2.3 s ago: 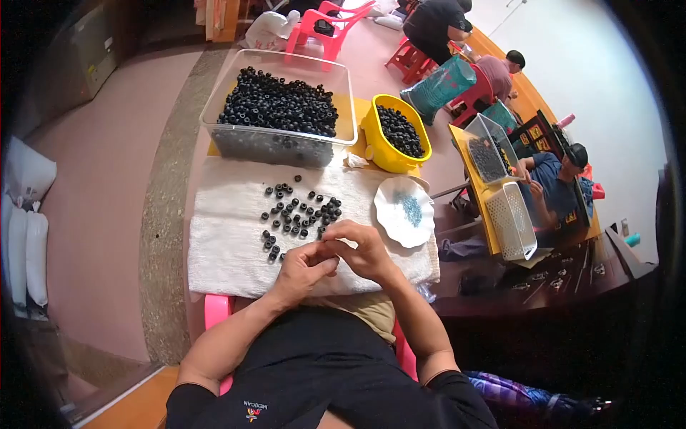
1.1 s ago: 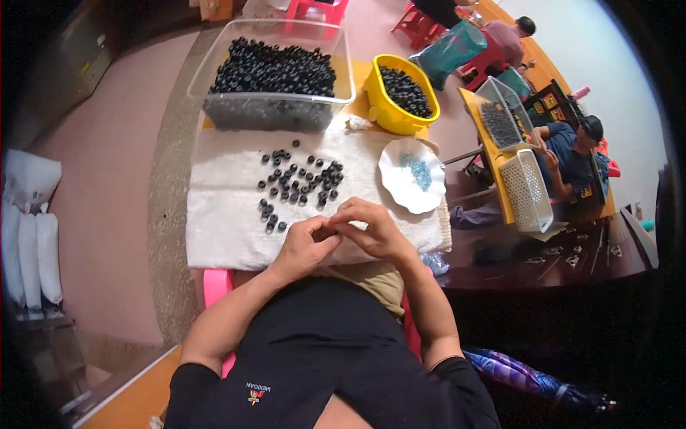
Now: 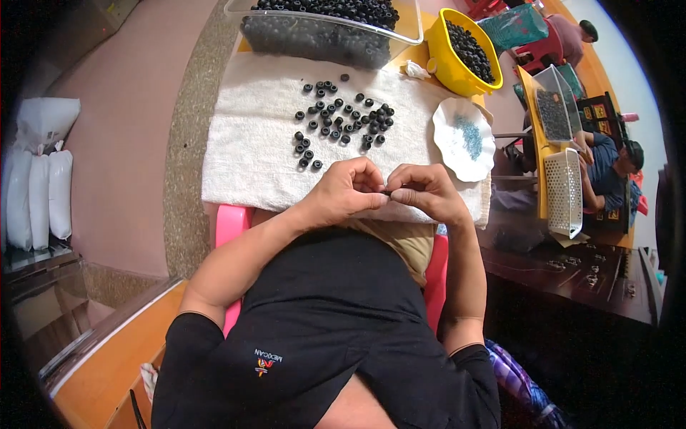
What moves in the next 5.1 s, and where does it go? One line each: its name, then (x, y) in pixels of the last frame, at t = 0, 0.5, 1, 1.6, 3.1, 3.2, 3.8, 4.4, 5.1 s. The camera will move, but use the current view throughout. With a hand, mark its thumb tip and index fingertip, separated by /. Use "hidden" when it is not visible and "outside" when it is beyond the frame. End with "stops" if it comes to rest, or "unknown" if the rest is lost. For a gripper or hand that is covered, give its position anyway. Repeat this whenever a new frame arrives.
black bead: (386, 192) (385, 193) (381, 183) (383, 183) (386, 183) (386, 182) (391, 184) (396, 181) hidden
left hand: (384, 202)/(381, 187) (384, 203)/(380, 188) (382, 190)/(375, 183) (382, 189)/(376, 184) (381, 187)/(376, 182) (381, 186)/(376, 180) (378, 175)/(376, 175) stops
right hand: (396, 197)/(394, 192) (393, 199)/(390, 196) (388, 192)/(383, 185) (391, 188)/(388, 181) (384, 193)/(389, 169) (385, 192)/(391, 169) (389, 190)/(399, 167) (392, 185)/(402, 163) (475, 99)/(479, 87)

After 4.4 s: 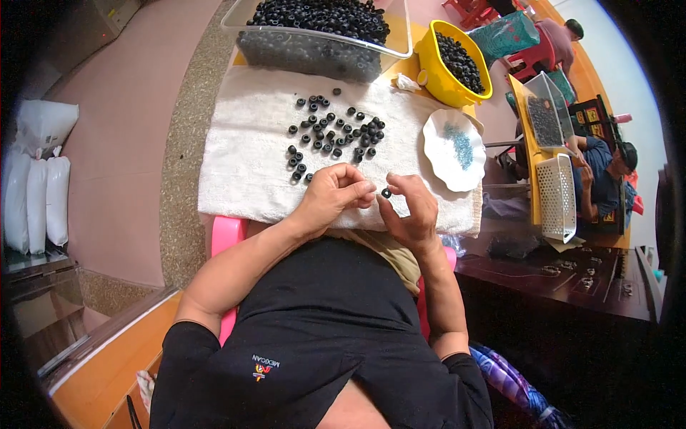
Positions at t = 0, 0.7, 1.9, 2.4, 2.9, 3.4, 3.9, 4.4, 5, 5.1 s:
large clear plastic bin of black beads: (317, 28) (317, 28) (312, 20) (306, 15) (307, 12) stops
handful of black beads: hidden hidden hidden hidden hidden hidden (325, 13) outside outside outside
left hand: (368, 184)/(368, 185) (366, 186)/(364, 187) (254, 20)/(237, 12) (248, 30)/(243, 19) (254, 31)/(246, 21) (254, 30)/(247, 19) (247, 5)/(234, 2) outside outside outside
right hand: (382, 197)/(391, 175) (463, 110)/(467, 98) (354, 55)/(342, 56) (334, 58)/(332, 47) (314, 55)/(300, 47) (321, 47)/(316, 41) (321, 25)/(315, 21) outside outside outside

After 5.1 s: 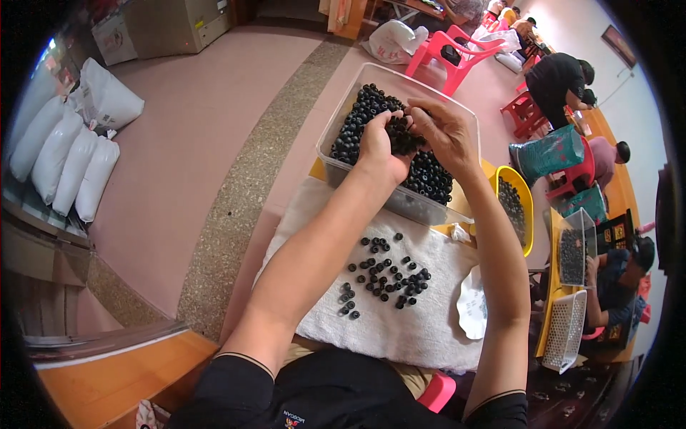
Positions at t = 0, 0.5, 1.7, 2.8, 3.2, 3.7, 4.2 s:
right hand: (415, 113)/(408, 105) (427, 127)/(425, 114) (412, 157)/(409, 135) (410, 157)/(409, 146) (423, 156)/(422, 145) (421, 152)/(420, 140) (415, 158)/(416, 146)

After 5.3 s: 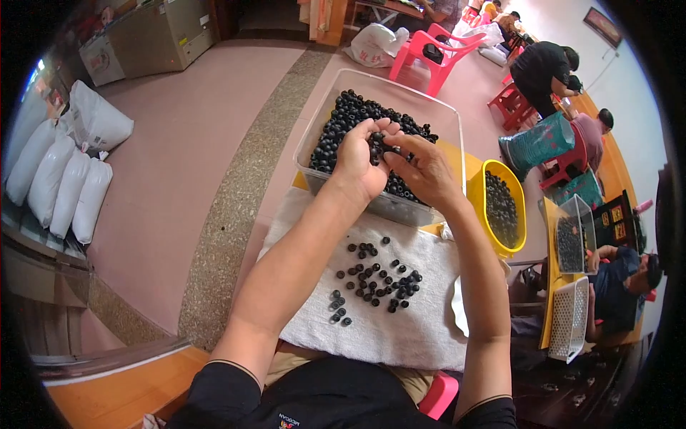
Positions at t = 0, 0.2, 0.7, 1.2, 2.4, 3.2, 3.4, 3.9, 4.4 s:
right hand: (390, 159)/(389, 142) (394, 158)/(394, 145) (388, 155)/(390, 136) (400, 157)/(399, 149) (399, 143)/(394, 131) (388, 162)/(383, 149) (386, 159)/(378, 144) (406, 135)/(410, 119) (449, 206)/(453, 190)

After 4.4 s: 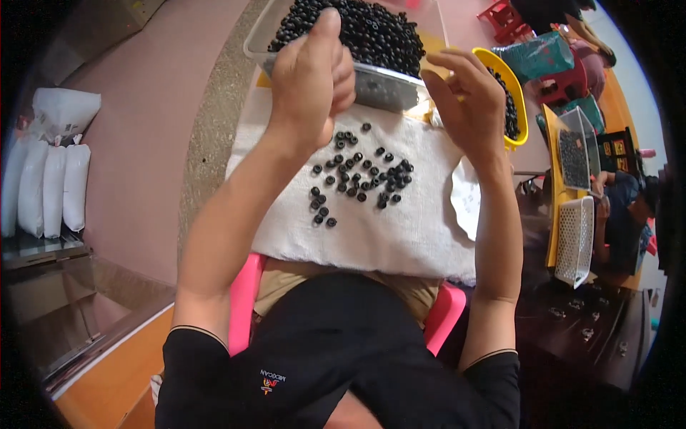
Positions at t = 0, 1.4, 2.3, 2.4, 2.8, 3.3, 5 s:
left hand: (334, 19)/(315, 67) (390, 243)/(389, 224) (365, 222)/(359, 212) (367, 226)/(362, 214) (369, 230)/(366, 219) (360, 231)/(358, 222) (362, 230)/(360, 221)
right hand: (429, 75)/(431, 58) (473, 194)/(479, 187) (354, 60)/(346, 60) (357, 54)/(346, 52) (349, 61)/(344, 47) (332, 64)/(333, 57) (335, 57)/(338, 47)

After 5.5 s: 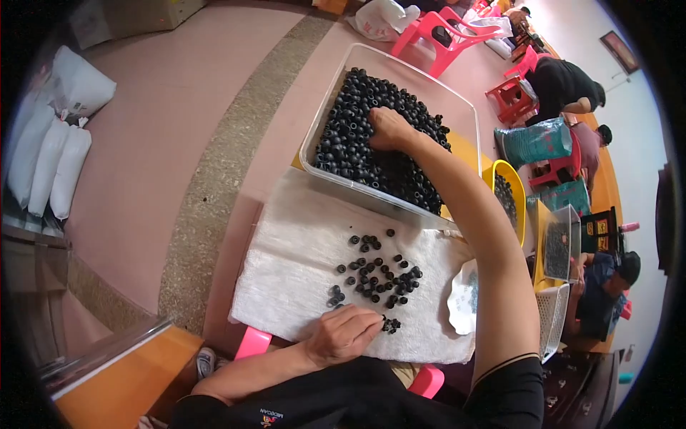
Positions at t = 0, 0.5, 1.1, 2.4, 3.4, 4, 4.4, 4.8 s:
handful of black beads: hidden (392, 118) (406, 103) (384, 128) (387, 133) (388, 132) (386, 134) (382, 130)
left hand: (378, 324)/(377, 318) (382, 311)/(379, 304) (379, 84)/(394, 97) (373, 102)/(384, 104) (382, 105)/(394, 109) (382, 106)/(391, 107) stops
right hand: (376, 138)/(380, 132) (387, 134)/(381, 125) (404, 117)/(395, 110) (405, 137)/(401, 125) (402, 128)/(398, 118) (413, 138)/(409, 123) (416, 148)/(415, 135) (427, 158)/(429, 146)

